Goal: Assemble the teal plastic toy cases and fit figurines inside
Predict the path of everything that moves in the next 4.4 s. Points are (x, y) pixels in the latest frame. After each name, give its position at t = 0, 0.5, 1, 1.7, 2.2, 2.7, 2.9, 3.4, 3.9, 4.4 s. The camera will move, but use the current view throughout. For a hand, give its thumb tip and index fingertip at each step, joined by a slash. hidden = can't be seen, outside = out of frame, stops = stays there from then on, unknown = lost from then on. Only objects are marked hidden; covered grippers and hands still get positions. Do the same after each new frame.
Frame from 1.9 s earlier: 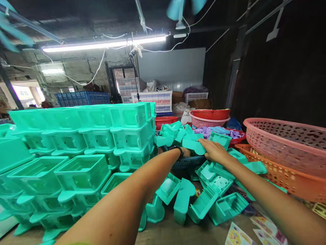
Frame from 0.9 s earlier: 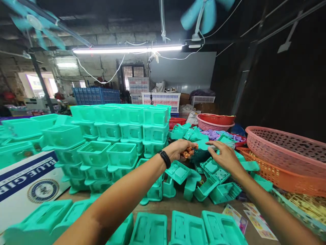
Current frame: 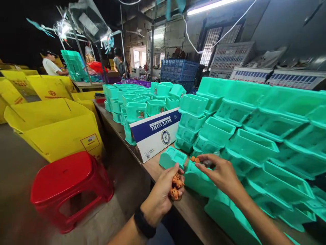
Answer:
handful of orange figurines: (176, 186) (173, 181) (191, 198) (196, 196) (213, 216) (248, 234) outside (261, 226) outside hidden
small orange figurine: (195, 160) (178, 158) stops
small orange figurine: hidden hidden (196, 187) (207, 174) stops
small orange figurine: hidden hidden hidden hidden (242, 213) outside stops
left hand: (184, 161)/(182, 172) (173, 154)/(174, 171) (190, 168)/(189, 184) (198, 168)/(194, 184) (209, 189)/(219, 206) (232, 207)/(256, 221) (252, 217)/(283, 236) (248, 200)/(274, 220) outside outside
right hand: (196, 163)/(195, 162) (179, 163)/(177, 164) (201, 188)/(196, 187) (205, 206)/(196, 193) (249, 214)/(238, 206) outside/(263, 235) outside outside outside outside

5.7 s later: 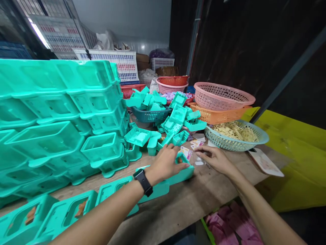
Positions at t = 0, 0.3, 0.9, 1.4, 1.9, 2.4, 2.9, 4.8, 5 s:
teal plastic toy case: (181, 169) (182, 168) (183, 168) (183, 168) (183, 167) (182, 167) (181, 169) (176, 178) (177, 176)
clear plastic window covers: (199, 155) (189, 155) (188, 154) (187, 154) (185, 155) (186, 155) hidden hidden hidden
left hand: (188, 164)/(185, 157) (193, 174)/(187, 157) (190, 173)/(182, 159) (190, 173)/(183, 154) (189, 172)/(183, 156) (189, 172)/(184, 160) (190, 172)/(185, 161) (178, 178)/(180, 166) (177, 179)/(181, 170)
right hand: (196, 152)/(192, 153) (188, 149)/(184, 151) (187, 149)/(183, 151) (185, 149)/(181, 151) (184, 150)/(180, 153) (187, 150)/(182, 152) (186, 153)/(179, 154) (181, 163)/(182, 159) (179, 162)/(179, 159)

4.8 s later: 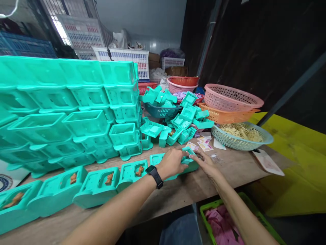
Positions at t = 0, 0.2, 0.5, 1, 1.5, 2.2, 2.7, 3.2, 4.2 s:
teal plastic toy case: (188, 161) (188, 161) (190, 161) (188, 153) stops
teal plastic toy case: (160, 165) (160, 165) (160, 165) (160, 165) (168, 169) (166, 177) stops
left hand: (186, 166)/(189, 157) (186, 167)/(189, 160) (188, 169)/(190, 158) (176, 170)/(171, 145) (171, 179)/(167, 152) (167, 169)/(168, 168) (169, 162)/(169, 161) (178, 183)/(169, 170) (176, 181)/(169, 172)
right hand: (190, 153)/(190, 152) (187, 154)/(187, 152) (205, 152)/(201, 151) (215, 155)/(210, 156) (183, 161)/(180, 168) (179, 170)/(180, 162) (178, 170)/(174, 159) (178, 170)/(173, 159) (177, 169)/(171, 163)

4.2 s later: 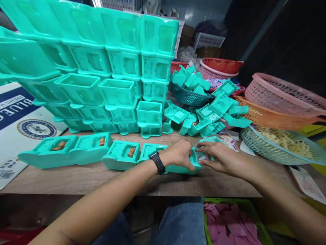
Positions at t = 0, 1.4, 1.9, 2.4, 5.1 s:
clear plastic window covers: (203, 157) (216, 148) hidden hidden hidden
left hand: (195, 171)/(189, 161) (180, 162)/(189, 156) unknown
right hand: (199, 160)/(192, 153) (203, 156)/(196, 146) unknown

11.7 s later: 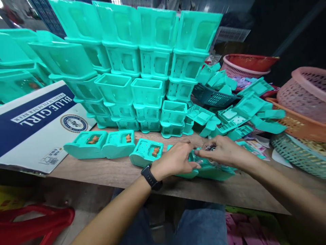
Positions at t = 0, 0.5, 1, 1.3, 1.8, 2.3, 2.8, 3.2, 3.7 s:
teal plastic toy case: (216, 170) (206, 168) (208, 160) (210, 155) (184, 164) stops
teal plastic toy case: (184, 163) (183, 163) (181, 163) (184, 163) (175, 161) stops
clear plastic window covers: (210, 148) (213, 152) (224, 158) (232, 161) (208, 160) (192, 149) (184, 141) (177, 137) (168, 139)
left hand: (198, 168)/(196, 152) (174, 164)/(191, 164) (183, 181)/(190, 167) (184, 171)/(193, 168) (193, 166)/(198, 154) (184, 156)/(188, 151) (166, 138)/(167, 139) (160, 132)/(158, 135) (157, 144)/(156, 149)
right hand: (197, 151)/(208, 159) (200, 160)/(193, 152) unknown

